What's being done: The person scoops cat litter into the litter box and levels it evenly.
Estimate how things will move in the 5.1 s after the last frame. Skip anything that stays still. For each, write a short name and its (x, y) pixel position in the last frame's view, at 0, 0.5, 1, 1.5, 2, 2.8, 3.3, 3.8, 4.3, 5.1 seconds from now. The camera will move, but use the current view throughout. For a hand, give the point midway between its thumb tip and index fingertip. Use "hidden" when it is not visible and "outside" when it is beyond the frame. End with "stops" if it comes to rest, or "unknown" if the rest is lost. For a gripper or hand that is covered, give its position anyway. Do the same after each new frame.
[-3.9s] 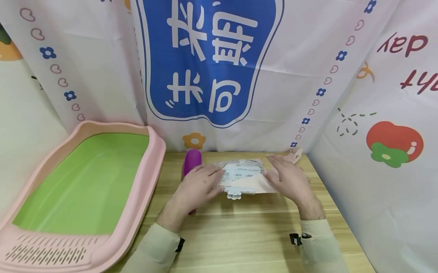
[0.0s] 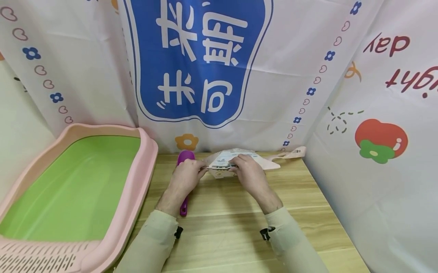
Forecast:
piano-key pattern bag clip: (225, 168) (227, 167) (231, 171) (227, 186) (222, 203) (220, 217) stops
right hand: (224, 167) (226, 167) (228, 170) (221, 185) (215, 201) (212, 214) (212, 216) (215, 197) (226, 173) (243, 152)

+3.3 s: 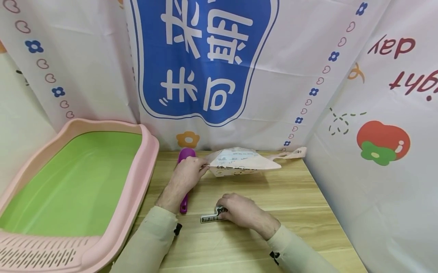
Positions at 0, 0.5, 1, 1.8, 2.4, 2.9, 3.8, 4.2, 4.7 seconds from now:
left hand: (204, 167) (204, 167) (204, 167) (204, 166) (204, 166) (204, 166) (204, 167) (206, 165) (208, 155)
right hand: (213, 214) (216, 196) (228, 171) (245, 151) (246, 154) (245, 158) (250, 159) (251, 150) (253, 143)

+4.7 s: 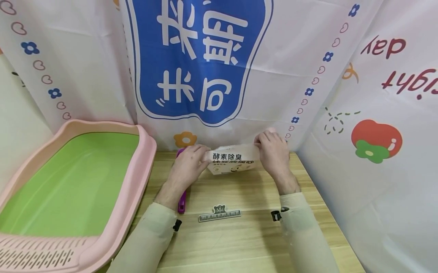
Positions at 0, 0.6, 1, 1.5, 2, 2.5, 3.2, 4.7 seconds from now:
white cat litter bag: (233, 159) (233, 157) (231, 156) (226, 156) (224, 156) (226, 157) (228, 156) (233, 159)
left hand: (205, 155) (210, 151) (208, 151) (201, 146) (199, 148) (202, 149) (210, 147) (214, 176)
right hand: (250, 143) (247, 142) (245, 144) (238, 144) (231, 151) (233, 151) (234, 144) (247, 131)

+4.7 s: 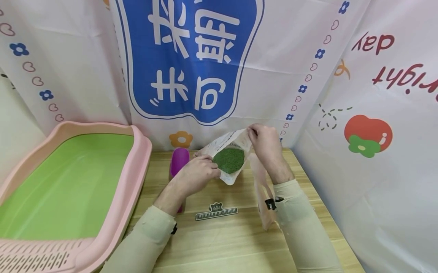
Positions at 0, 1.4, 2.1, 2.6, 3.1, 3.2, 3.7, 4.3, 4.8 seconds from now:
white cat litter bag: (228, 157) (219, 163) stops
purple plastic scoop: (179, 168) (179, 168) (179, 168) (180, 172) (181, 166) (181, 165) (183, 161) (180, 156) (175, 154)
left hand: (209, 175) (197, 181) (178, 170) (174, 184) (171, 178) (170, 176) (168, 179) (168, 155) (168, 144)
right hand: (242, 129) (225, 137) stops

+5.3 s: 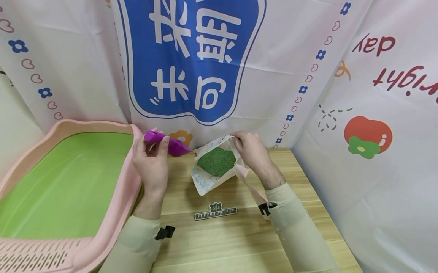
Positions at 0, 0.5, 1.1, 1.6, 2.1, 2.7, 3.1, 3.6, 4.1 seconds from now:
white cat litter bag: (217, 165) (217, 164) (217, 165) (217, 165) (218, 164) (218, 164) (219, 164) (226, 160) (228, 160)
purple plastic scoop: (169, 144) (176, 142) (189, 153) (197, 158) (200, 163) (202, 165) (202, 165) (203, 162) (206, 163)
left hand: (157, 133) (157, 130) (174, 138) (188, 146) (195, 152) (195, 159) (195, 159) (197, 160) (202, 165)

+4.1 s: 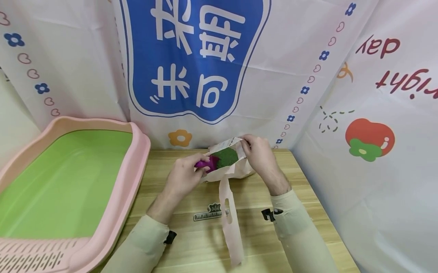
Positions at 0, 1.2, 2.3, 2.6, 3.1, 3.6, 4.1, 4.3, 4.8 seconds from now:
purple plastic scoop: (208, 163) (212, 163) (212, 158) (210, 158) (206, 157) (203, 155) (201, 153) (200, 152) (194, 141)
left hand: (203, 165) (198, 163) (193, 162) (191, 161) (184, 158) (178, 155) (176, 153) (174, 152) (167, 143)

